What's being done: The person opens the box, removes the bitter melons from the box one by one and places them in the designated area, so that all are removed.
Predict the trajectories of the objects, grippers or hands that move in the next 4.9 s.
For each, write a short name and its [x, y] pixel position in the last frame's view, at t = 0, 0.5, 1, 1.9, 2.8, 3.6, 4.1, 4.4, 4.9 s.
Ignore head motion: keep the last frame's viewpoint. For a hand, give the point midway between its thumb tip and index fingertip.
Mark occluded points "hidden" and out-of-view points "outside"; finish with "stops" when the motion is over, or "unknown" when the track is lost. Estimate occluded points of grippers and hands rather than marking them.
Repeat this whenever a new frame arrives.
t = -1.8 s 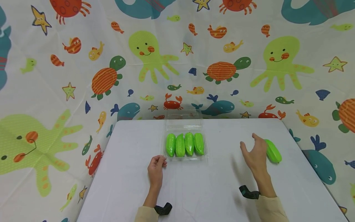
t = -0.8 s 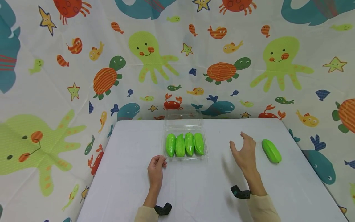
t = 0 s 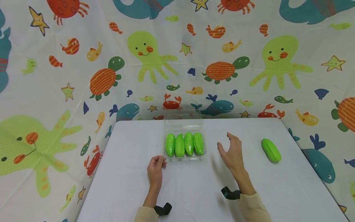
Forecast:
right hand: [221, 139] [213, 141] [206, 142] [198, 144] stops

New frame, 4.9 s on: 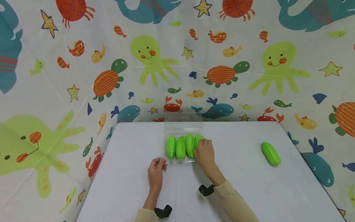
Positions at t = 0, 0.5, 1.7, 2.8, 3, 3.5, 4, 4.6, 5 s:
green bitter melon: [199, 144] [201, 142] [207, 138] [213, 139] [216, 139] [222, 140] [231, 141] [239, 144] [244, 146]
right hand: [198, 147] [199, 146] [206, 143] [213, 144] [215, 144] [222, 145] [230, 146] [239, 149] [244, 151]

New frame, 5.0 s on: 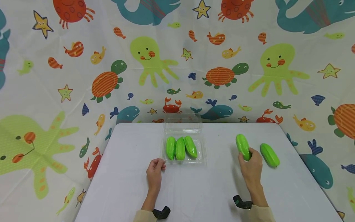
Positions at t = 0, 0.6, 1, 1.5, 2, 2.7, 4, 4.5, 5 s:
green bitter melon: [243, 147] [250, 150] [253, 152] [256, 155] stops
right hand: [243, 152] [250, 155] [254, 157] [257, 160] [257, 161] [258, 161] [260, 158] [257, 155] [254, 153]

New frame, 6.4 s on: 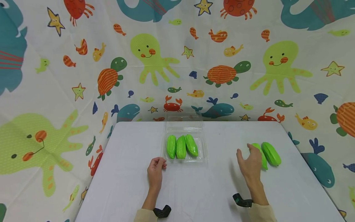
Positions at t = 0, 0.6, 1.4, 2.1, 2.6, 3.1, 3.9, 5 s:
right hand: [242, 149] [236, 147] [228, 146] [223, 146] [220, 145] [215, 146] [207, 146] [197, 146]

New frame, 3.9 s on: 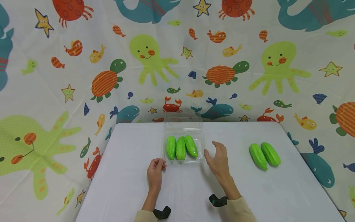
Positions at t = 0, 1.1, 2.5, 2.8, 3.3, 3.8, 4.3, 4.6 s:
right hand: [206, 147] [196, 147] [191, 147] stops

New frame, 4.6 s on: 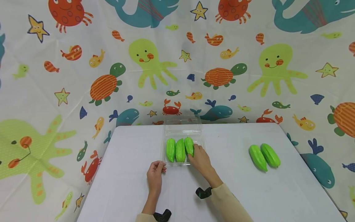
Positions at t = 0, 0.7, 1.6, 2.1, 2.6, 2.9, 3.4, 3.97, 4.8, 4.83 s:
green bitter melon: [189, 147] [190, 147] [189, 145] [189, 143] [191, 142] [193, 142] [195, 143] [197, 143] [200, 143] [200, 143]
right hand: [189, 151] [189, 151] [189, 150] [189, 148] [191, 147] [192, 147] [195, 147] [196, 147] [199, 148] [199, 148]

